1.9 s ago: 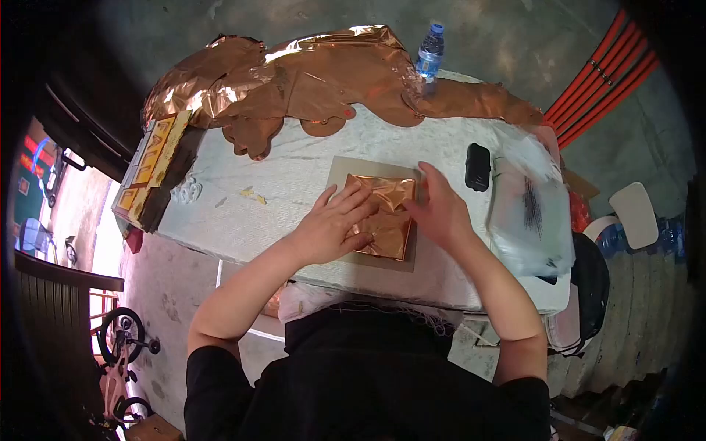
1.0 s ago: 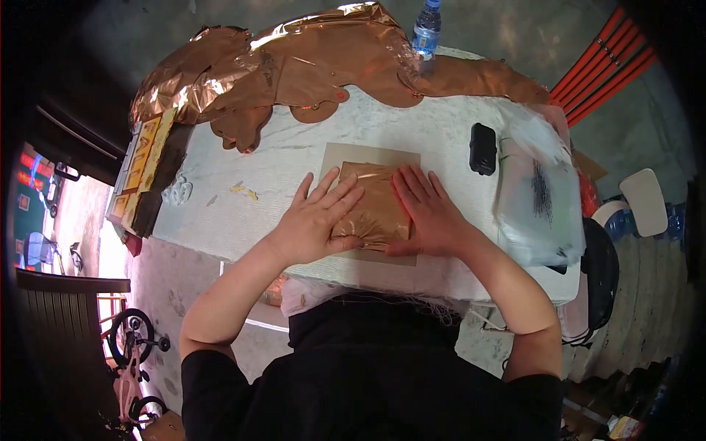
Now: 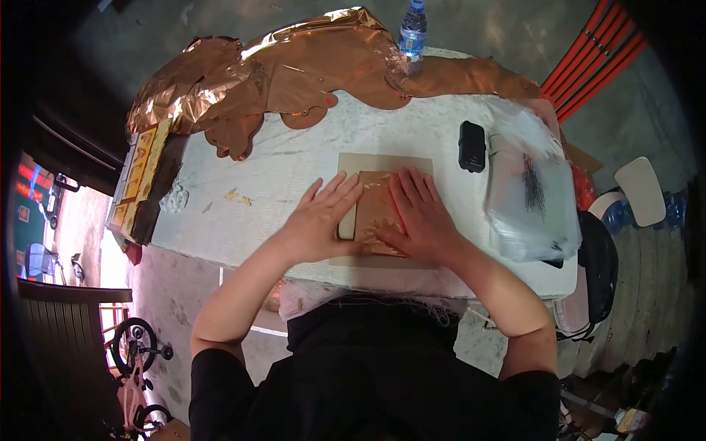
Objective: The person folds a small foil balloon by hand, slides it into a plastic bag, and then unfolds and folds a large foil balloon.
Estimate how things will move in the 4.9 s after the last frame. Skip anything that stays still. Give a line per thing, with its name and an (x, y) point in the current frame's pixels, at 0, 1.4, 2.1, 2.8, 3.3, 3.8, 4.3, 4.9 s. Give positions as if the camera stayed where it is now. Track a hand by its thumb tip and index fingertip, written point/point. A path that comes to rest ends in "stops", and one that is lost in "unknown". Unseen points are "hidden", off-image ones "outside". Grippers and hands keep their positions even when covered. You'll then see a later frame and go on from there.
small folded copper foil balloon: (386, 213) (388, 214) (394, 213) (418, 200) (413, 189) (416, 191) (419, 200) (420, 200)
cardboard backing card: (385, 211) (386, 211) (389, 210) (414, 199) (411, 197) (414, 193) (417, 201) (415, 199)
clear plastic bag with printed text: (532, 195) (532, 195) (532, 195) (532, 195) (532, 195) (535, 194) (457, 143) (296, 203)
left hand: (359, 250)/(361, 184) (374, 258)/(381, 194) (372, 259)/(383, 197) (407, 246)/(413, 184) (460, 226)/(475, 201) (517, 229)/(513, 224) (402, 122)/(406, 116) (234, 246)/(239, 232)
right hand: (380, 231)/(397, 178) (393, 220)/(411, 178) (408, 198)/(417, 169) (419, 199)/(425, 166) (413, 203)/(421, 167) stops

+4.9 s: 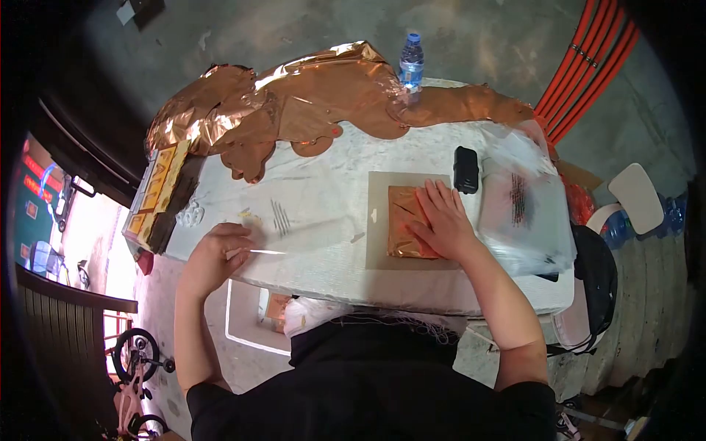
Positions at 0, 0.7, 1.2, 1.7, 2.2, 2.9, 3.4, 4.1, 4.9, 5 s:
small folded copper foil balloon: (417, 222) (417, 222) (416, 223) (416, 222) (416, 222) (417, 222) (419, 220) (383, 221) stops
cardboard backing card: (411, 220) (411, 220) (411, 220) (411, 220) (411, 220) (411, 220) (414, 216) (378, 220) stops
clear plastic bag with printed text: (303, 224) (294, 216) (294, 216) (294, 216) (294, 216) (294, 216) (294, 216) (287, 218) stops
left hand: (246, 257)/(251, 246) (352, 248)/(354, 229) (367, 283)/(372, 277) (367, 229)/(366, 213) (369, 282)/(375, 270) (357, 205)/(363, 206) (383, 215)/(379, 219) (322, 217)/(319, 201) (328, 226)/(324, 213) (327, 225)/(324, 213)
right hand: (410, 223)/(421, 188) (410, 223)/(422, 188) (410, 223)/(422, 188) (411, 223)/(421, 189) (411, 223)/(422, 188) (411, 224)/(422, 188) (413, 222)/(421, 186) (377, 221)/(389, 185) (377, 221)/(388, 186) unknown

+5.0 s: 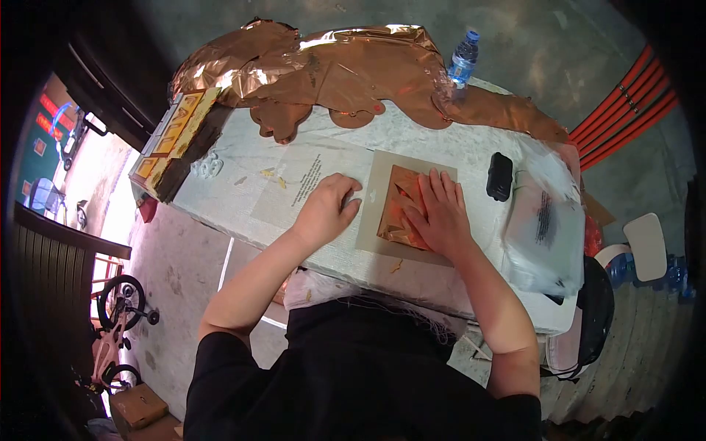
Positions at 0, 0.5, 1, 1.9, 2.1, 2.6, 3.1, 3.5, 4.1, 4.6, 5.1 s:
clear plastic bag with printed text: (313, 191) (313, 189) (314, 186) (316, 188) (316, 187) (314, 185) (314, 184) (315, 185) (315, 188) (331, 197) (334, 196)
left hand: (357, 202)/(356, 189) (358, 200)/(355, 193) (362, 189)/(347, 189) (351, 176)/(343, 178) (352, 173)/(343, 173) (352, 179)/(342, 179) (344, 178)/(339, 173) (350, 185)/(347, 180) (353, 198)/(346, 191) (372, 202)/(366, 193) (377, 207)/(374, 199)

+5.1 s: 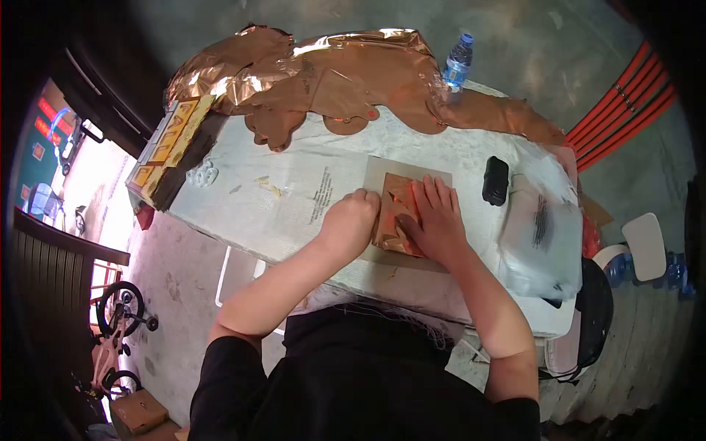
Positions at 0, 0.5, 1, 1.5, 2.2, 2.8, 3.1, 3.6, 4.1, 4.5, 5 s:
clear plastic bag with printed text: (329, 204) (331, 203) (331, 204) (333, 200) (340, 200) stops
left hand: (372, 215)/(369, 206) (372, 213)/(372, 200) (374, 214)/(377, 199) (382, 219)/(381, 209) (406, 188)/(414, 177) (406, 182)/(405, 181) (408, 182)/(404, 177) (408, 180)/(408, 173) (404, 174)/(404, 166) (388, 247)/(406, 192) (381, 257)/(402, 192)
right hand: (401, 217)/(418, 180) (400, 218)/(417, 183) (395, 220)/(414, 184) (399, 224)/(417, 183) (402, 228)/(424, 183) (399, 231)/(428, 186) (399, 231)/(431, 186) (400, 232)/(431, 186) (400, 232)/(432, 184) (400, 232)/(431, 184) (415, 246)/(440, 185)

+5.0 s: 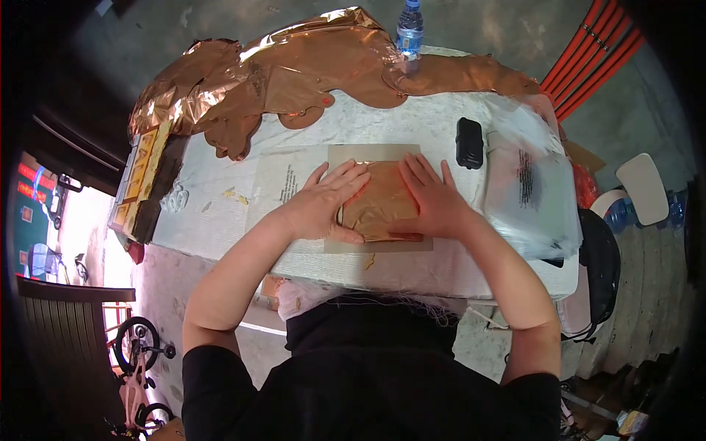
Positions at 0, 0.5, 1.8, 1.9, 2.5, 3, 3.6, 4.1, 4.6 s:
left hand: (357, 245)/(367, 174) (358, 246)/(366, 174) (356, 238)/(360, 178) (357, 239)/(362, 179) (357, 238)/(359, 181) (335, 213)/(328, 188) (337, 207)/(337, 192) (344, 211)/(340, 194) (333, 212)/(331, 192)
right hand: (392, 227)/(408, 159) (420, 249)/(411, 168) unknown

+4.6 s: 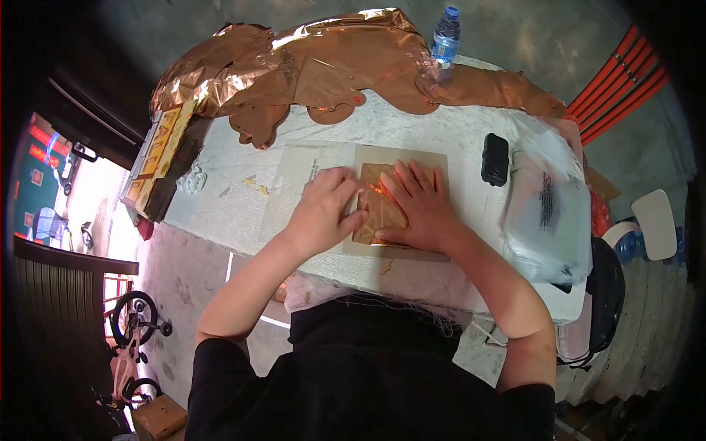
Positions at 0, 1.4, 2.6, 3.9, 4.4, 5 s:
small folded copper foil balloon: (390, 205) (389, 203) (345, 197) (351, 189) (348, 184) (349, 182)
cardboard backing card: (396, 202) (388, 201) (347, 196) (351, 189) stops
clear plastic bag with printed text: (329, 193) (327, 195) (332, 196) (338, 185) (336, 180) (349, 186)
left hand: (355, 213)/(356, 192) (382, 229)/(379, 182) (369, 213)/(362, 169) (357, 204)/(354, 160) (354, 206)/(354, 161) (358, 248)/(367, 217)

